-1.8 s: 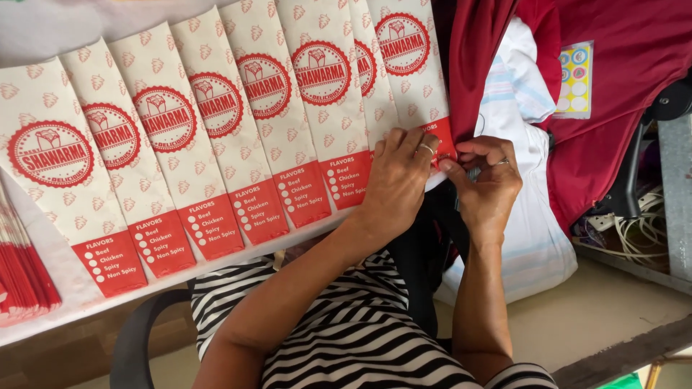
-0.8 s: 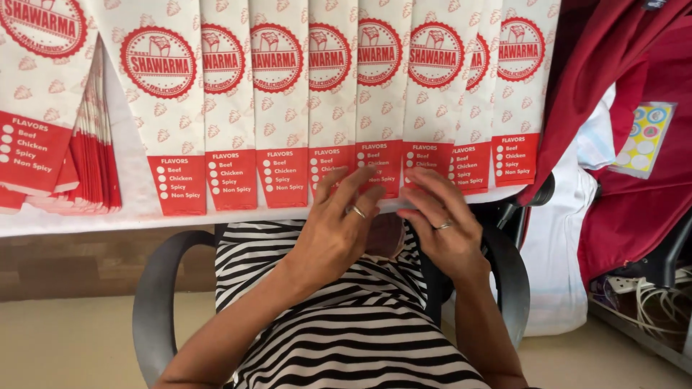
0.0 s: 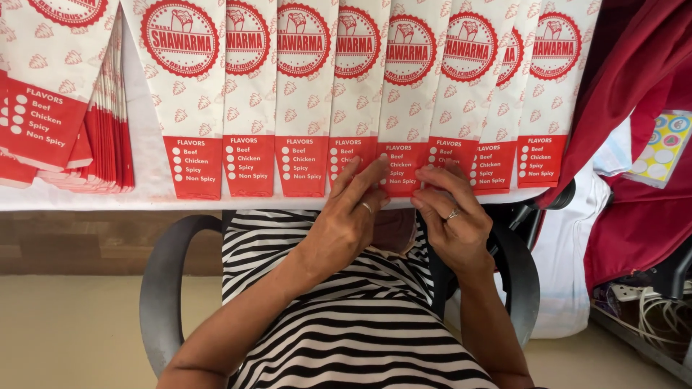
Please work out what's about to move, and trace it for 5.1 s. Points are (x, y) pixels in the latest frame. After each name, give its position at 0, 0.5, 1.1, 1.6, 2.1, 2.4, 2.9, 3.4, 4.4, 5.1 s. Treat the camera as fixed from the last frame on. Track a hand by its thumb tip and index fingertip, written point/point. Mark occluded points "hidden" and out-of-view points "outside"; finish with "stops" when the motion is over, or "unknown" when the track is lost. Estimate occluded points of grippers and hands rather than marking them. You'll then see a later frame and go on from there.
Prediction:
left hand: (389, 195)/(383, 191) (386, 188)/(382, 188) (391, 190)/(385, 177) (381, 188)/(385, 178) (391, 203)/(393, 188) (332, 201)/(330, 188) (338, 205)/(337, 201) (339, 191)/(335, 194) (339, 190)/(339, 183) (286, 204)/(282, 192)
right hand: (413, 197)/(412, 189) (400, 183)/(417, 168) (413, 182)/(417, 168) (412, 185)/(419, 168) (413, 185)/(409, 171) (415, 186)/(394, 172) (367, 204)/(364, 197) (360, 190)/(371, 192) (352, 184)/(366, 174) (305, 205)/(301, 189)

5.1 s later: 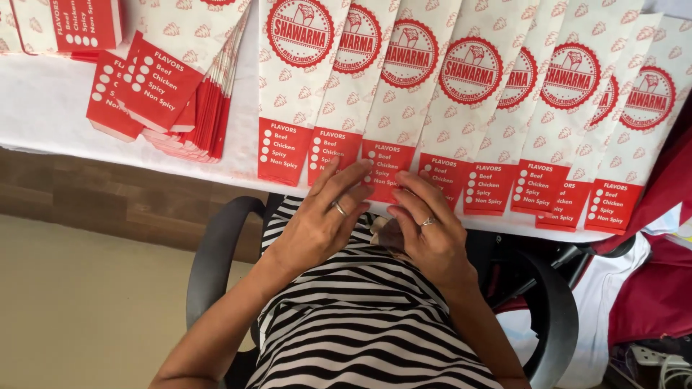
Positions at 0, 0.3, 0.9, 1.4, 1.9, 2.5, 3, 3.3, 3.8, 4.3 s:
red and white shawarma paper bag: (402, 84) (401, 88) (401, 88) (401, 88) (400, 90) (416, 80) stops
left hand: (372, 201)/(374, 188) (366, 202)/(364, 198) (367, 191)/(362, 192) (361, 190)/(365, 188) (360, 193)/(365, 183) (307, 196)/(306, 183) (310, 196)/(311, 190) (312, 195)/(311, 190) (316, 186)/(307, 176) (337, 188)/(314, 168)
right hand: (390, 205)/(392, 189) (393, 210)/(392, 203) (393, 193)/(402, 200) (390, 190)/(397, 180) (376, 194)/(394, 184) (413, 194)/(403, 186) (338, 203)/(339, 193) (342, 199)/(343, 195) (341, 187)/(348, 184) (340, 188)/(341, 176)

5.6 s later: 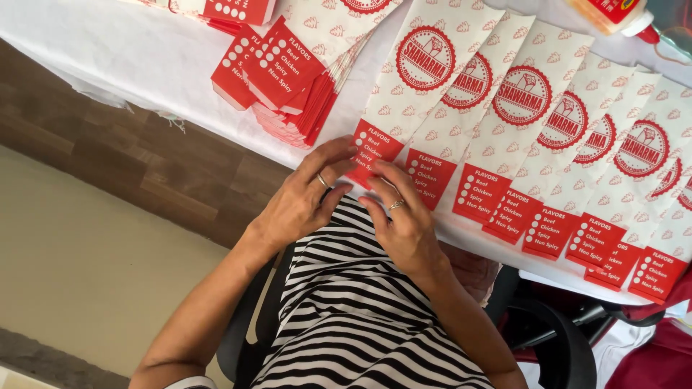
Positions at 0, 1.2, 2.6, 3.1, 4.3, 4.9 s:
left hand: (354, 184)/(361, 163) (358, 176)/(355, 158) (369, 183)/(349, 147) (357, 180)/(365, 171) (440, 271)/(450, 265) (437, 267)/(427, 253)
right hand: (360, 195)/(367, 180) (375, 182)/(387, 177) (383, 191)/(385, 184) (395, 195)/(396, 188) (465, 302)/(475, 273) (469, 280)/(476, 277)

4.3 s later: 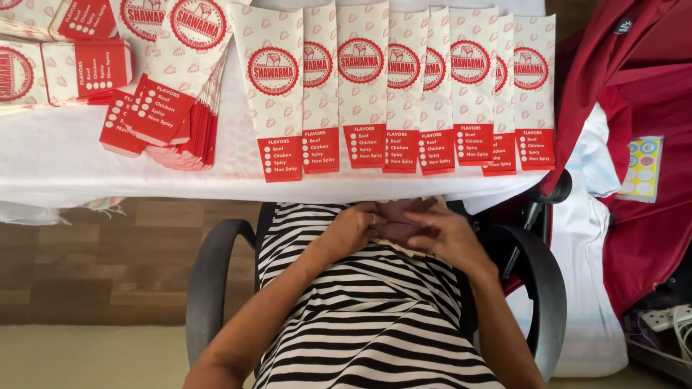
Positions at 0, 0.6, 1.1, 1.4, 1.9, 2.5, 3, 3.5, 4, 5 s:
stack of shawarma paper bags: hidden hidden hidden hidden (377, 106) (362, 112) (355, 133) (352, 112) (324, 92) (333, 90)
left hand: (380, 233)/(385, 223) (382, 234)/(368, 225) (336, 183)/(302, 178) (308, 113)/(267, 90) (351, 94)/(305, 72) (327, 116)/(301, 68) (349, 131)/(321, 93) (356, 118)/(311, 87) (303, 74)/(330, 69) (286, 88)/(309, 72)
right hand: (405, 245)/(400, 216) (410, 231)/(415, 225) (479, 174)/(500, 158) (484, 125)/(518, 104) (429, 116)/(461, 107) (399, 112)/(420, 89) (362, 163)/(379, 117) (361, 141)/(362, 91) (378, 88)/(356, 59) (381, 179)/(427, 86)

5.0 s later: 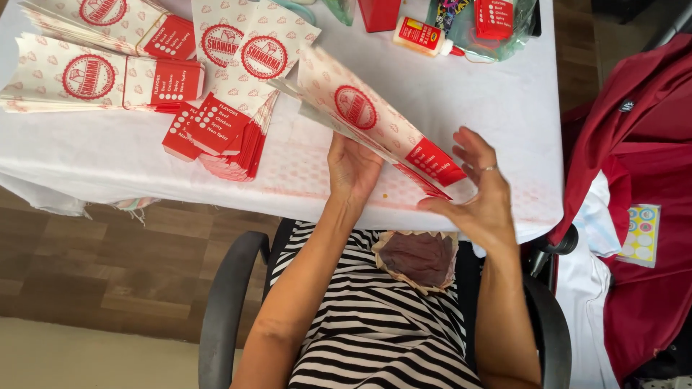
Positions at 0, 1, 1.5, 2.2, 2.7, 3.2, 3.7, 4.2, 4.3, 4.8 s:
stack of shawarma paper bags: (373, 124) (382, 137) (395, 133) (394, 126) (375, 124) (382, 126) (377, 126) (411, 152) (410, 164) (414, 167)
left hand: (333, 117)/(353, 106) (370, 131)/(357, 119) (370, 131)/(361, 116) (372, 133)/(364, 115) (392, 133)/(383, 115) (385, 131)/(384, 125) (393, 133)/(389, 125) (332, 143)/(308, 110) (342, 160)/(329, 123) (375, 163)/(366, 122)
right hand: (414, 205)/(464, 131) (456, 165)/(478, 142) (488, 148)/(502, 146) (472, 160)/(490, 140) (434, 167)/(462, 137) (459, 174)/(467, 180) (449, 188)/(494, 161) (468, 175)/(489, 161) (459, 176)/(483, 153) (496, 187)/(502, 162)

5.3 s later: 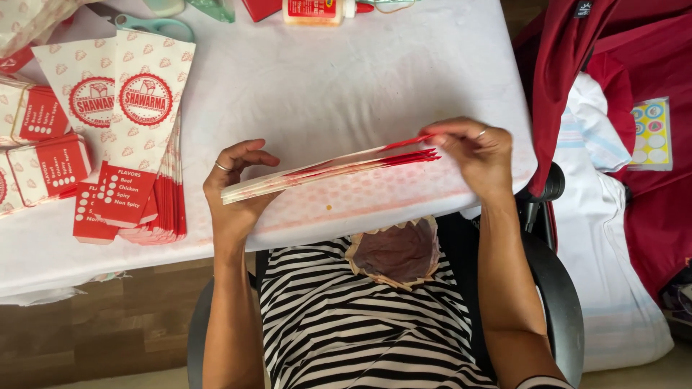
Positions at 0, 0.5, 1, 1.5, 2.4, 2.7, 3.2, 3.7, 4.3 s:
right hand: (427, 137)/(425, 130) (431, 145)/(431, 145) (431, 147)/(433, 146) (436, 146)/(443, 125) (421, 139)/(419, 129) (434, 151)/(436, 146) (424, 144)/(425, 137) (428, 157)/(426, 150) (421, 163)/(425, 144)

